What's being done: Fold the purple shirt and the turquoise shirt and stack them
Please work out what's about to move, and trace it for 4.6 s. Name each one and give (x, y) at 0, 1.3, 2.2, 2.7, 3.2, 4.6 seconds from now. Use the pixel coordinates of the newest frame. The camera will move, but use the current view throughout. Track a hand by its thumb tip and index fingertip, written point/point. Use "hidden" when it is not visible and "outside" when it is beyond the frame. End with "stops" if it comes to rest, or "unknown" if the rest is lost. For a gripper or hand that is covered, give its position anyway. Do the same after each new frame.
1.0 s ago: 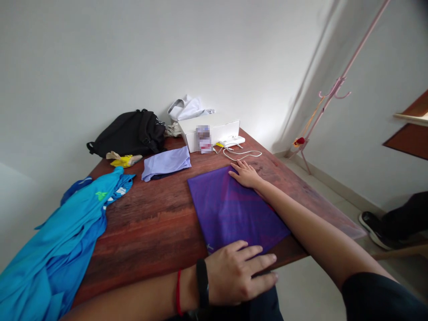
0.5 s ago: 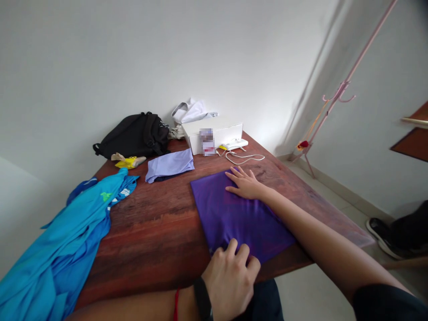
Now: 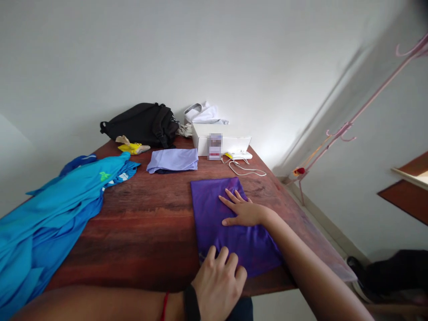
purple shirt: (231, 226) (221, 211) (224, 204) (222, 197) (219, 188) (217, 235)
left hand: (238, 272)/(237, 278) (224, 216)/(223, 218) (212, 204)/(213, 195) (202, 188)/(201, 182) (200, 176)/(199, 170) (183, 209)/(186, 210)
right hand: (222, 226)/(219, 197) (235, 226)/(231, 226) (244, 203)/(238, 204) (237, 184)/(234, 182) (239, 174)/(237, 175) (237, 203)/(241, 210)

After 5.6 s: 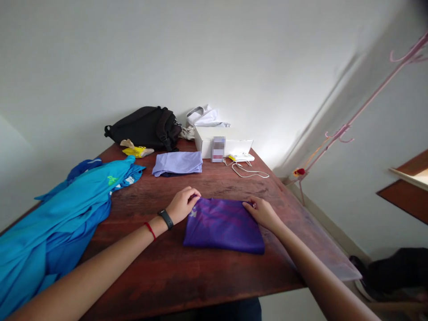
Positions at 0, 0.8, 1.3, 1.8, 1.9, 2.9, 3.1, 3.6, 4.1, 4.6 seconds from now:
left hand: (200, 197)/(201, 200) (202, 189)/(203, 189) (199, 189)/(203, 188) (224, 220)/(224, 203) (224, 221)/(224, 203) (223, 221)/(225, 204) (216, 217)/(224, 204) (216, 212)/(221, 201) (212, 205)/(210, 192) (242, 223)/(239, 208)
right hand: (245, 203)/(248, 209) (248, 201)/(249, 205) (247, 201)/(248, 204) (248, 198)/(250, 191) (238, 202)/(238, 194) (228, 212)/(235, 199) (209, 208)/(214, 195) (223, 212)/(231, 198) (226, 213)/(233, 200) (223, 182)/(218, 181)

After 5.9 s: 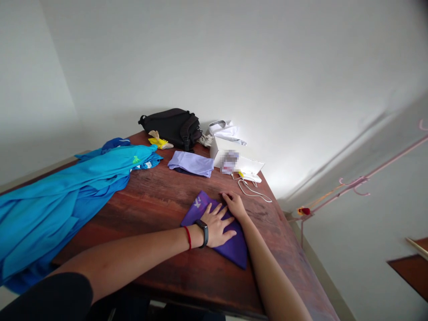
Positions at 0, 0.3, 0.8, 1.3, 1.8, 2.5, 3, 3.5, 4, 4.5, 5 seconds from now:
left hand: (236, 233)/(236, 218) (224, 220)/(224, 208) (211, 210)/(209, 194) (204, 200)/(199, 188) (204, 200)/(199, 188) (204, 201)/(199, 188) (204, 200)/(199, 188) (203, 192)/(202, 184) (204, 204)/(201, 190) (205, 200)/(205, 191) (209, 198)/(211, 195)

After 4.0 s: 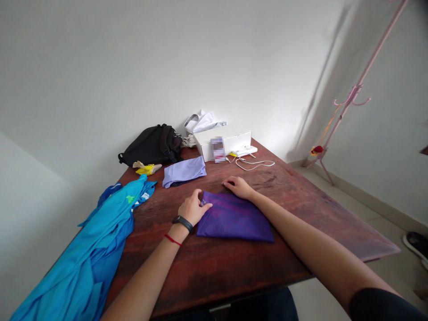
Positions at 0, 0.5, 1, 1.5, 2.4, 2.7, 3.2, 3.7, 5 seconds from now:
purple shirt: (233, 217) (233, 217) (235, 217) (234, 217) (233, 215) (233, 217) (234, 222) (234, 223) (215, 217)
left hand: (210, 205)/(203, 193) (210, 201)/(206, 192) (210, 198)/(212, 193) (209, 205)/(214, 205) (214, 199)/(216, 190) (215, 202)/(218, 188) (215, 204)/(216, 186) (210, 199)/(215, 197) (190, 190)/(195, 188)
right hand: (225, 184)/(222, 186) (225, 184)/(221, 186) (225, 183)/(222, 186) (225, 183)/(222, 186) (221, 188)/(217, 184) (223, 200)/(217, 194) (224, 206)/(222, 205) (223, 206)/(221, 205) (242, 216)/(234, 210)

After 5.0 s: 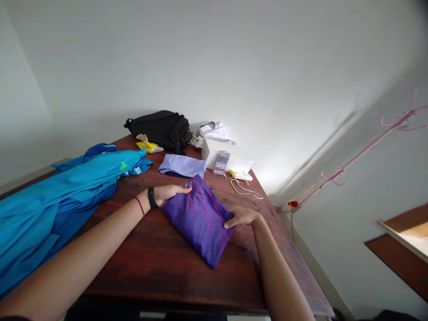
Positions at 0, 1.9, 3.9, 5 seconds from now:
purple shirt: (199, 219) (185, 164) stops
right hand: (226, 229)/(218, 221) (200, 164)/(203, 160) (188, 163)/(193, 160) unknown

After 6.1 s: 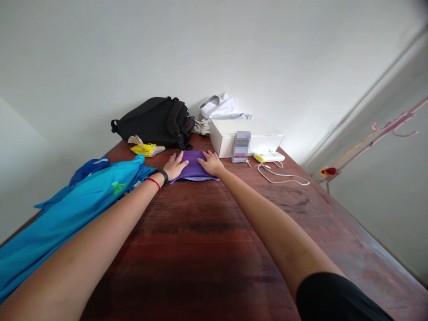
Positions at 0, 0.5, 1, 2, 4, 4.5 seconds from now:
turquoise shirt: (66, 218) (66, 218) (66, 218) (66, 218) (31, 250) (125, 260)
left hand: (188, 161)/(181, 151) (187, 161)/(181, 152) (184, 162)/(182, 154) (184, 163)/(183, 155) (77, 159)/(70, 170) (161, 187)/(182, 182)

